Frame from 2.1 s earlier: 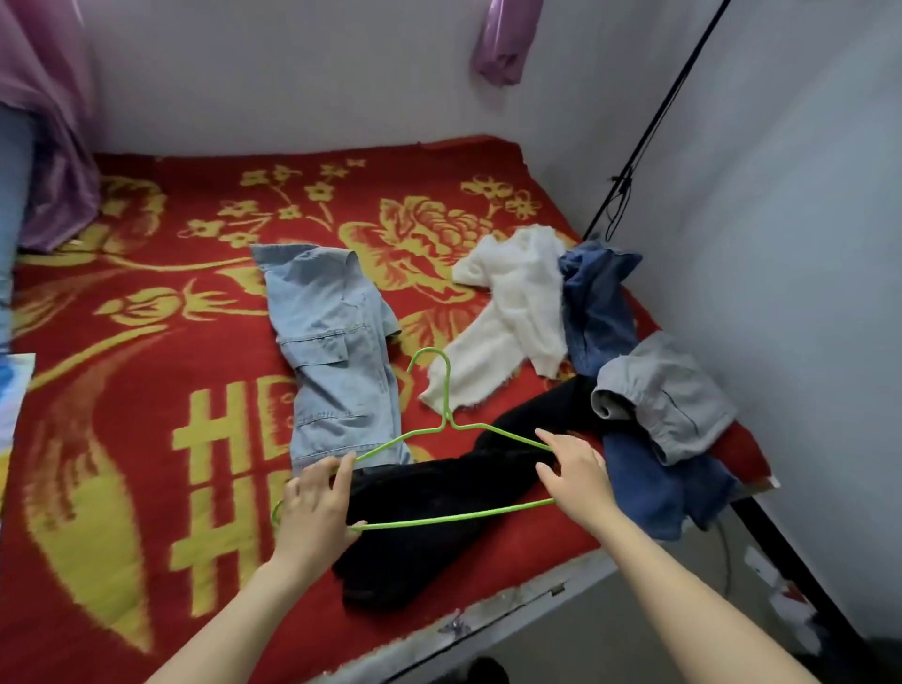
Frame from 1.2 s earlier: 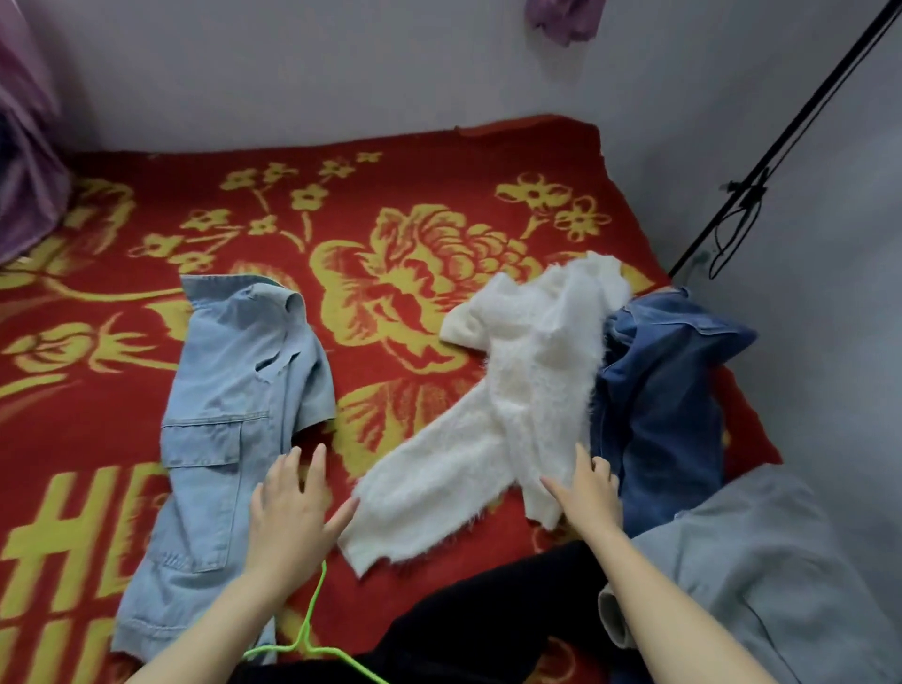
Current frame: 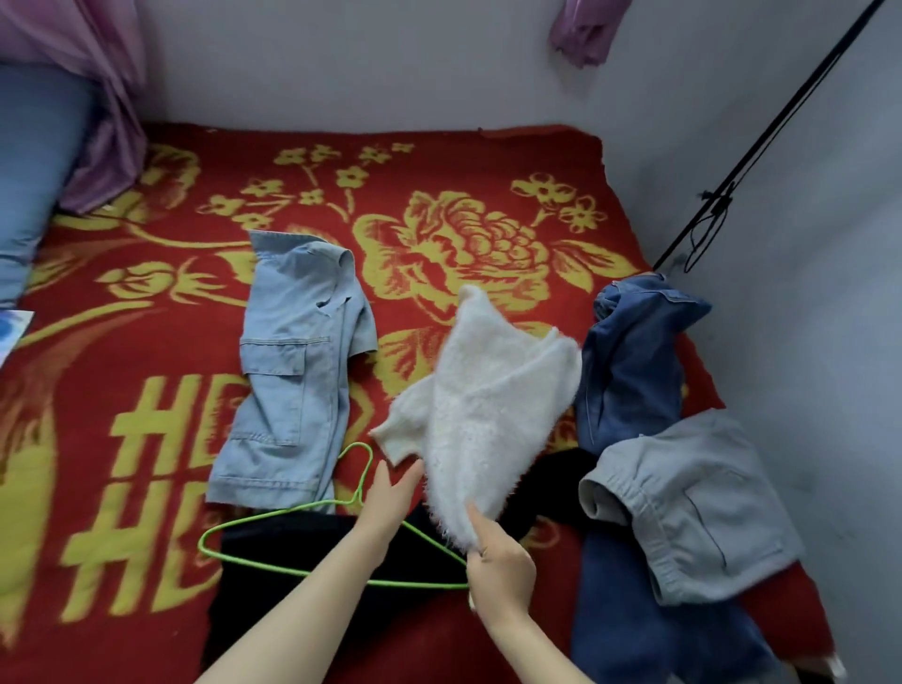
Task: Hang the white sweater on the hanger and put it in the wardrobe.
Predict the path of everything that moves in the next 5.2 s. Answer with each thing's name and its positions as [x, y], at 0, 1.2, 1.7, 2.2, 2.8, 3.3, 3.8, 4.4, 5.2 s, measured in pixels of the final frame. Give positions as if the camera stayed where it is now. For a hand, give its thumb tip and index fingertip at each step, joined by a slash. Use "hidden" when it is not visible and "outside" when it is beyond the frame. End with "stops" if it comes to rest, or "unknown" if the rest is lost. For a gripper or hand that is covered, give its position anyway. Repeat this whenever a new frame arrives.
fluffy white sweater: [486, 402] [204, 366] outside outside [18, 586] [35, 598] [74, 575] [34, 586] outside
lime green hanger: [345, 533] [345, 533] [345, 533] [345, 533] [345, 533] [345, 533] [357, 534] [336, 410] outside
left hand: [421, 456]/[383, 454] outside outside outside outside outside outside outside outside
right hand: [472, 567]/[460, 514] outside/[15, 172] outside outside [195, 484]/[216, 473] [335, 575]/[348, 569] [350, 499]/[380, 490] [300, 390]/[321, 402] outside

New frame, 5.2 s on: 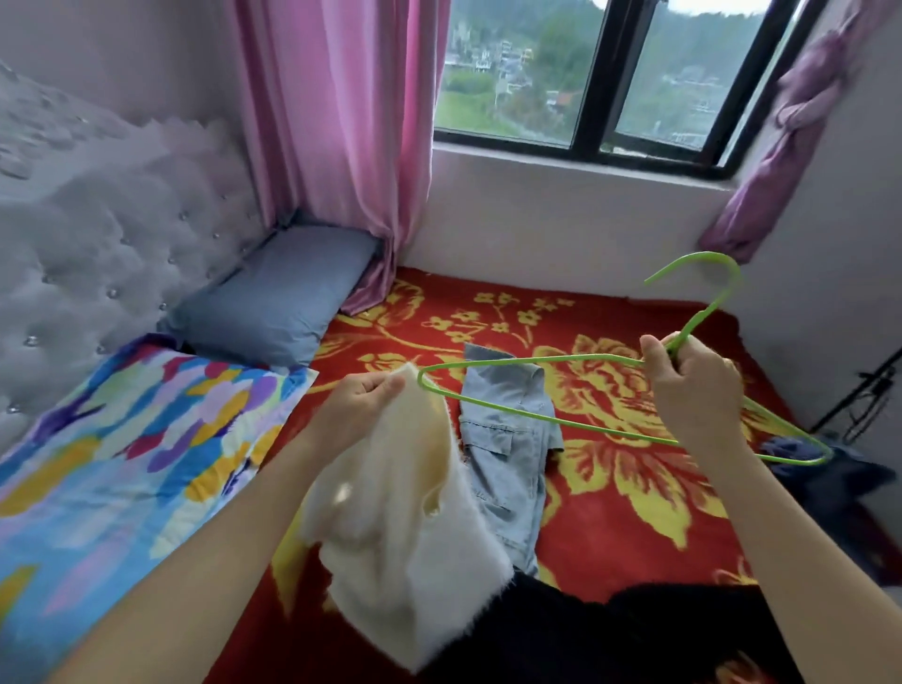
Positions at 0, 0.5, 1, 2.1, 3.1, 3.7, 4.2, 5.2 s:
fluffy white sweater: [402, 522] [348, 501] [355, 479] [385, 483] [361, 436] [354, 487] [299, 427] [330, 427]
lime green hanger: [641, 392] [660, 353] [680, 367] [559, 443] [534, 390] [486, 404] [397, 299] [356, 268]
left hand: [405, 372]/[403, 407] [416, 325]/[427, 332] [435, 305]/[452, 308] [374, 414]/[342, 357] [359, 249]/[376, 238] [434, 365]/[421, 373] [338, 263]/[358, 264] [310, 261]/[309, 257]
right hand: [644, 332]/[651, 367] [683, 278]/[686, 323] [683, 283]/[689, 333] [582, 385]/[589, 430] [537, 334]/[535, 379] [425, 331]/[436, 337] [492, 391]/[490, 403] [440, 303]/[448, 285]

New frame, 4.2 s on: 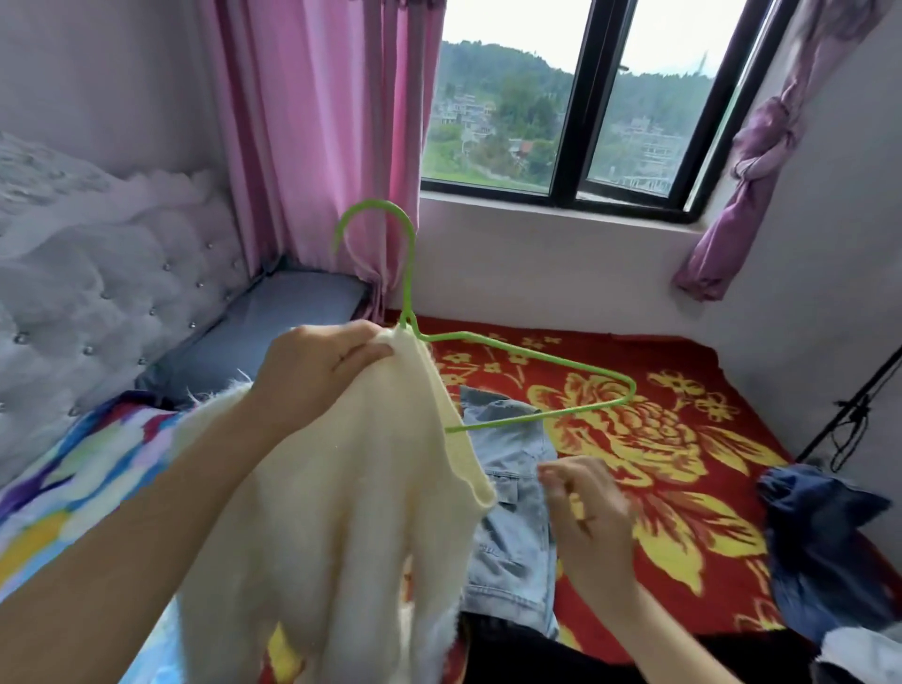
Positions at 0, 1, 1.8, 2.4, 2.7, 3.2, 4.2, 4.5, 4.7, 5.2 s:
fluffy white sweater: [345, 515] [400, 511] [392, 475] [294, 658] hidden hidden hidden hidden hidden hidden
lime green hanger: [437, 367] [403, 342] [451, 310] [219, 461] hidden hidden hidden hidden hidden hidden
left hand: [387, 337]/[394, 332] [365, 339]/[355, 332] [215, 310]/[236, 325] outside unknown
right hand: [543, 460]/[535, 469] [495, 375]/[511, 361] [494, 327]/[527, 351] [312, 402]/[387, 425] unknown

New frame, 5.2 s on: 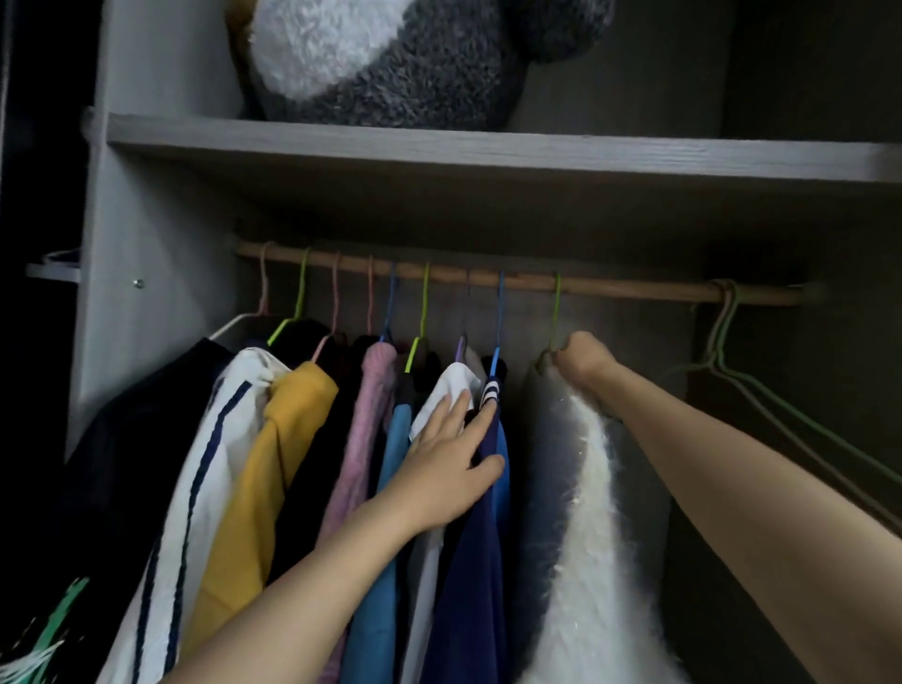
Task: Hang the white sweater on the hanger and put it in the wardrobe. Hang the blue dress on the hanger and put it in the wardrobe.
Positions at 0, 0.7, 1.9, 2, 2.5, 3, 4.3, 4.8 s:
fluffy white sweater: [581, 543] [594, 590] [594, 590] [594, 590] [594, 590] hidden hidden hidden
pale green hanger: [740, 409] [733, 426] [700, 378] [683, 385] [812, 580] hidden hidden hidden
left hand: [496, 451]/[492, 389] [565, 441]/[547, 381] [537, 461]/[516, 398] [539, 465]/[519, 400] [825, 640]/[768, 530] unknown
right hand: [555, 348]/[562, 361] [783, 429]/[804, 453] [759, 380]/[762, 386] [764, 393]/[763, 390] outside unknown

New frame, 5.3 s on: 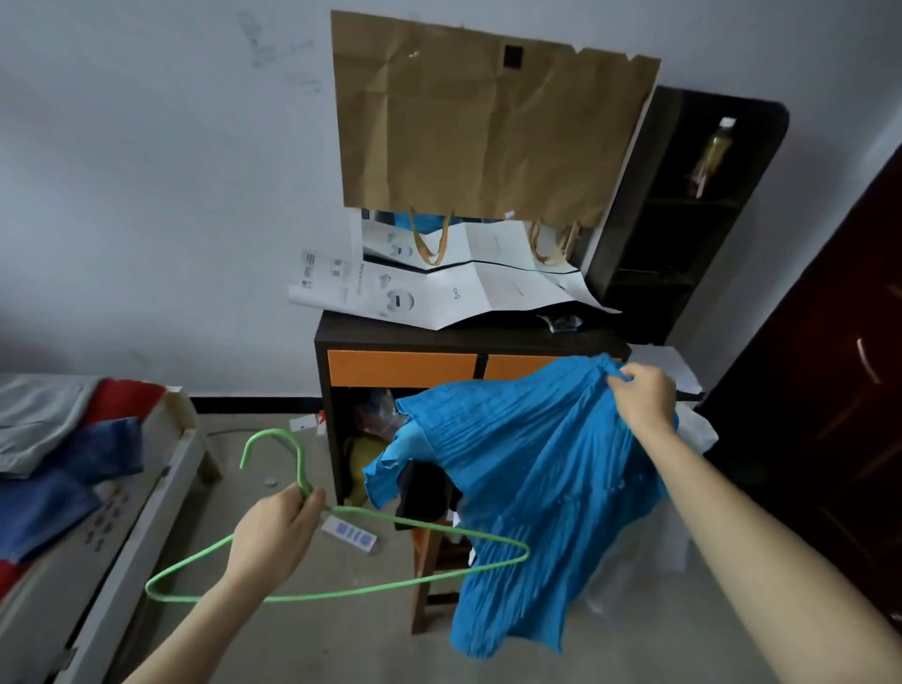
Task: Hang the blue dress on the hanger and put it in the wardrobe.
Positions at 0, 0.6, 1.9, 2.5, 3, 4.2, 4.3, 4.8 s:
pale green hanger: [327, 543] [98, 597] hidden outside outside hidden hidden hidden
blue dress: [528, 472] [407, 370] outside outside outside hidden hidden hidden
left hand: [316, 484]/[305, 520] [23, 551]/[32, 592] unknown
right hand: [616, 375]/[626, 392] [301, 163]/[311, 175] outside outside outside unknown

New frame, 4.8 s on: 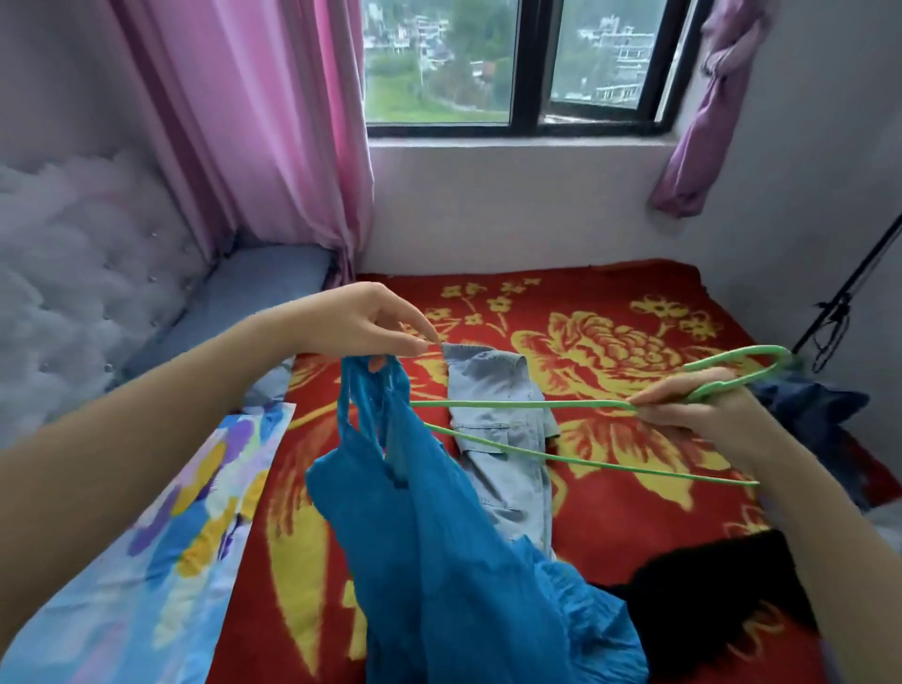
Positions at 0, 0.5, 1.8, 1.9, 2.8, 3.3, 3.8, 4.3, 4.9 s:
pale green hanger: [620, 430] [527, 354] [485, 304] [477, 299] [680, 336] [496, 432] [420, 387] [435, 166] [587, 50]
blue dress: [451, 557] [419, 533] [426, 494] [428, 486] [454, 492] [381, 517] [339, 493] [393, 436] [518, 362]
left hand: [429, 347]/[445, 347] [398, 212]/[419, 275] [377, 17]/[391, 42] [327, 113]/[354, 142] [378, 380]/[366, 410] [373, 330]/[351, 363] [292, 292]/[302, 331] [335, 330]/[347, 364] [468, 286]/[473, 285]
right hand: [633, 418]/[626, 410] [592, 321]/[592, 311] [428, 286]/[437, 298] [443, 257]/[451, 279] [578, 248]/[597, 253] [402, 409]/[433, 389] [366, 346]/[360, 348] [430, 101]/[416, 98] outside

